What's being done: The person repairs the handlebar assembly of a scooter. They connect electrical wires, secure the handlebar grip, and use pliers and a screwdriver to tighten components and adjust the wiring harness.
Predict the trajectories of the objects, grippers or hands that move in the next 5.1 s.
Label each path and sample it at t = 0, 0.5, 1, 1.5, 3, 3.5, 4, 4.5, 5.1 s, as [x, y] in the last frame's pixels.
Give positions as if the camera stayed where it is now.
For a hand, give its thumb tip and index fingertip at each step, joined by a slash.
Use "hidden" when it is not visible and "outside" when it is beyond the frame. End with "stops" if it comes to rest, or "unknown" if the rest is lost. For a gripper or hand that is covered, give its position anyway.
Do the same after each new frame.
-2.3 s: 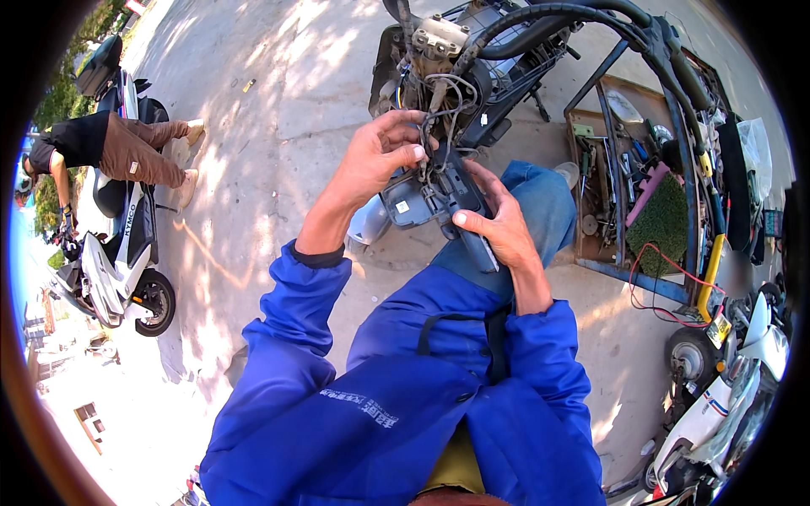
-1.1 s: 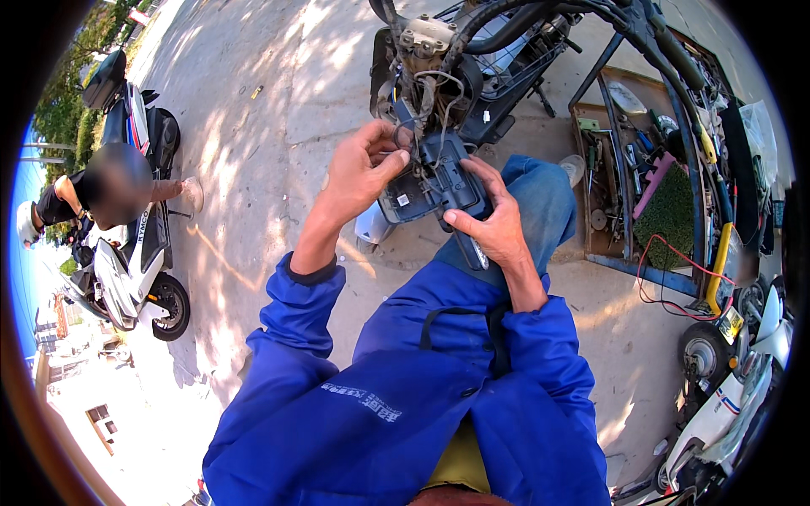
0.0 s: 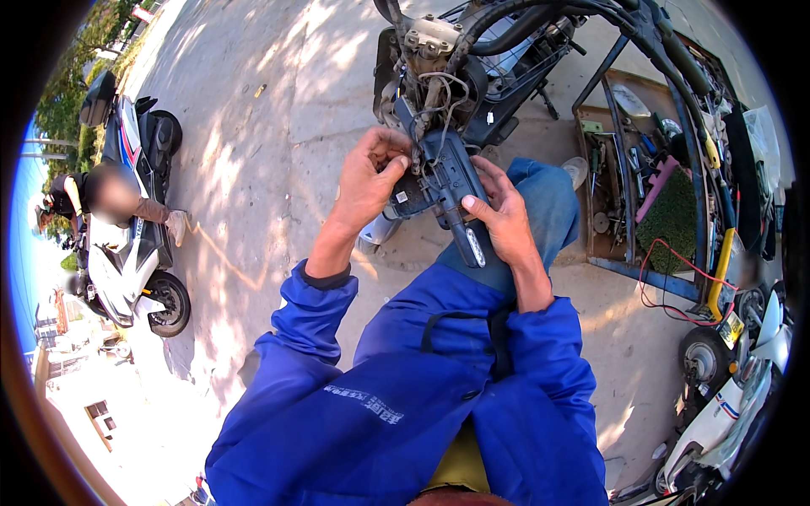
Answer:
black headlight and turn-signal assembly: [440, 183] [428, 183] [429, 184] [430, 184] [436, 187] [433, 187] [432, 186] [434, 192] [445, 206]
left hand: [405, 161]/[405, 144] [395, 192]/[391, 171] [400, 196]/[392, 170] [408, 198]/[393, 173] [409, 191]/[397, 167] [408, 190]/[383, 162] [406, 194]/[382, 161] [412, 194]/[389, 162] [410, 188]/[406, 172]
right hand: [466, 198]/[475, 161] [470, 201]/[471, 162] [461, 198]/[468, 160] [451, 202]/[468, 158] [466, 192]/[466, 168] [472, 188]/[466, 167] [475, 188]/[467, 167] stops

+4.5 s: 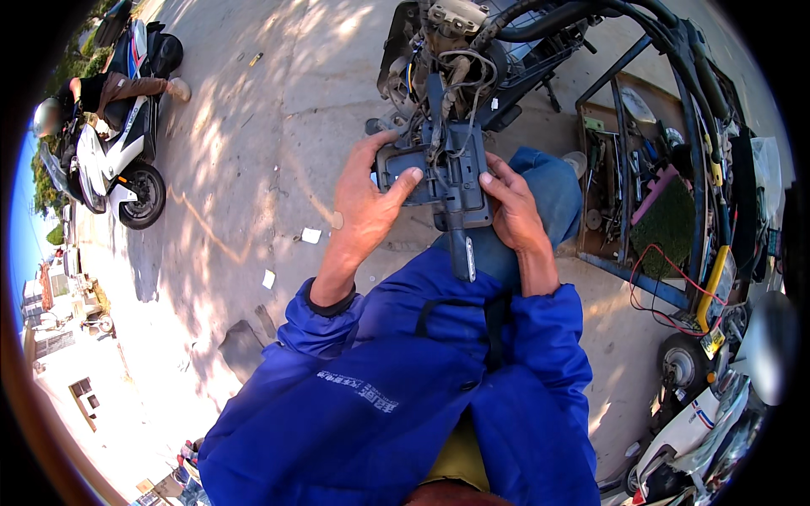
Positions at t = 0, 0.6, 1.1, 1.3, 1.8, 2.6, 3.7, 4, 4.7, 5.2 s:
black headlight and turn-signal assembly: [437, 173] [448, 188] [447, 193] [445, 194] [441, 195] [439, 187] [440, 186] [438, 182] [442, 185] [431, 180]
left hand: [416, 173]/[393, 138] [416, 167]/[411, 150] [422, 168]/[417, 156] [426, 163]/[419, 154] [421, 171]/[413, 149] [422, 156]/[416, 145] [445, 154]/[430, 144] [419, 149]/[404, 145] [408, 150]/[404, 151] [389, 148]/[389, 150]
right hand: [484, 172]/[472, 153] [486, 174]/[475, 149] [483, 179]/[474, 151] [483, 182]/[475, 153] [475, 184]/[474, 151] [476, 178]/[475, 147] [470, 178]/[470, 147] [473, 176]/[473, 145] [477, 174]/[470, 146] [541, 194]/[541, 171]

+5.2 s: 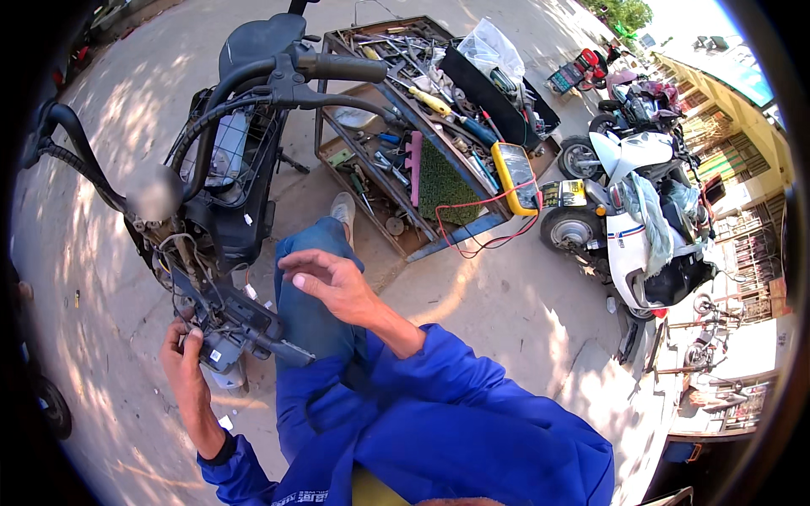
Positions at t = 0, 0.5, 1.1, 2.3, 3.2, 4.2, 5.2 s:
yellow-handled screwdriver: [425, 99] [425, 99] [423, 96] [310, 377] [320, 390] [344, 430] [372, 333]
left hand: [192, 332]/[195, 331] [197, 331]/[199, 329] [206, 330]/[205, 329] [208, 324]/[207, 323] [205, 323]/[206, 321] [205, 326]/[206, 323] [198, 329]/[200, 324]
right hand: [302, 278]/[291, 260] [476, 158]/[473, 152] [446, 109]/[452, 99] [436, 363]/[438, 274] [280, 366]/[288, 366] [301, 400]/[306, 396] [341, 313]/[330, 331]

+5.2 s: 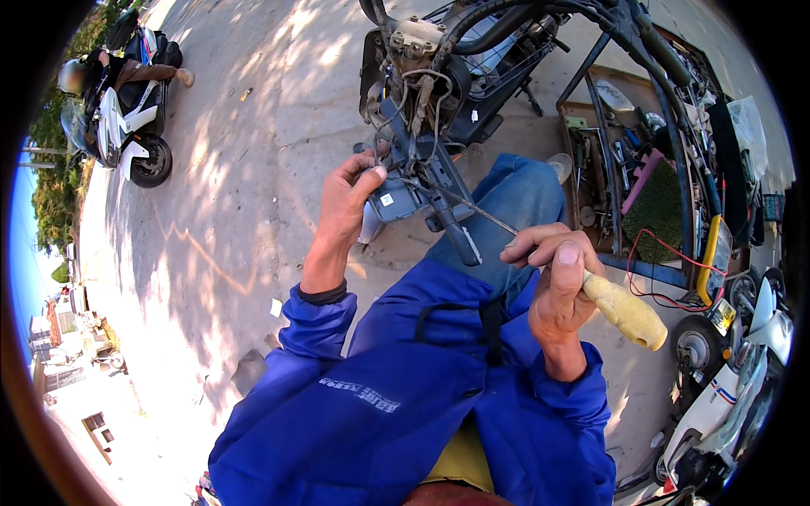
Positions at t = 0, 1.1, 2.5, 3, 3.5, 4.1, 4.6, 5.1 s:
yellow-handled screwdriver: [592, 287] [586, 307] [700, 154] stops
left hand: [381, 171]/[385, 168] [384, 172]/[387, 169] [378, 179]/[379, 177] [384, 170]/[388, 166] [408, 175]/[399, 167] [408, 173]/[396, 165] [402, 167]/[385, 163] [423, 112]/[411, 106]
right hand: [568, 249]/[535, 258] [555, 270]/[533, 275] [714, 156]/[722, 130] [478, 159]/[472, 153] [441, 176]/[431, 168] [432, 171]/[424, 162] stops

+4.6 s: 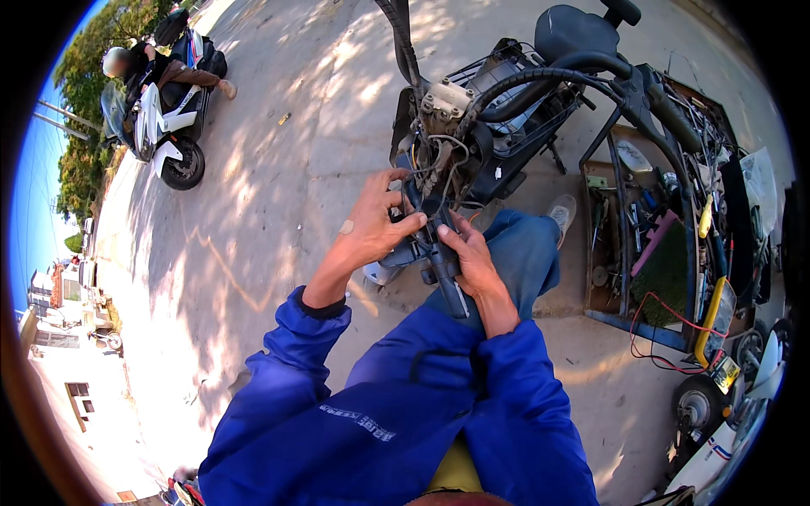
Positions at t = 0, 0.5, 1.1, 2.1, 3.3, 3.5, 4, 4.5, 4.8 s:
black headlight and turn-signal assembly: [427, 243] [428, 241] [429, 239] [437, 239] [435, 240] [444, 242] [444, 252] stops
scooter wiring harness: [440, 162] [443, 170] [437, 170] [445, 168] [445, 167] [449, 169] [439, 180] [446, 179] [450, 175]
left hand: [422, 220]/[407, 215] [447, 171]/[437, 164] [412, 148]/[431, 140] [442, 147]/[440, 140] [439, 147]/[444, 140] [441, 147]/[445, 138] [449, 161]/[453, 168] [438, 153]/[445, 156] [446, 144]/[456, 145]
right hand: [443, 225]/[439, 212] [444, 228]/[441, 212] [451, 231]/[448, 214] [458, 226]/[453, 212] [459, 225]/[457, 208] [466, 228]/[465, 211] [465, 236]/[457, 223] [469, 241]/[454, 233] [470, 237]/[456, 226]

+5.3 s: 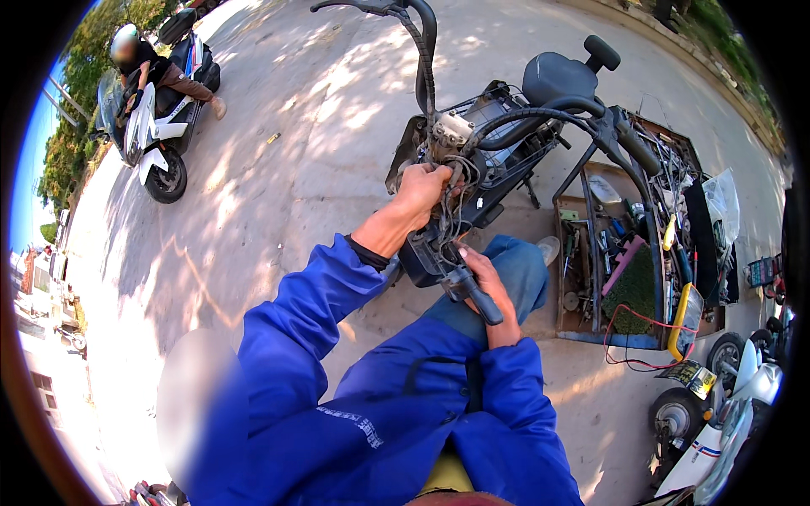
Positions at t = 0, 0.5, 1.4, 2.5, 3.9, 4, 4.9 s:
black headlight and turn-signal assembly: [442, 262] [438, 257] [471, 260] [440, 285] [424, 286] stops
scooter wiring harness: [452, 192] [445, 189] [452, 186] [446, 208] [431, 205] stops
left hand: [449, 169]/[458, 174] [441, 172]/[451, 170] [441, 172]/[448, 171] [452, 201]/[452, 204] [420, 195]/[421, 199] [419, 196]/[418, 201] [415, 214]/[422, 209]
right hand: [462, 249]/[447, 241] [458, 244]/[447, 236] [497, 252]/[485, 236] [462, 273]/[451, 261] [448, 270]/[438, 256] stops

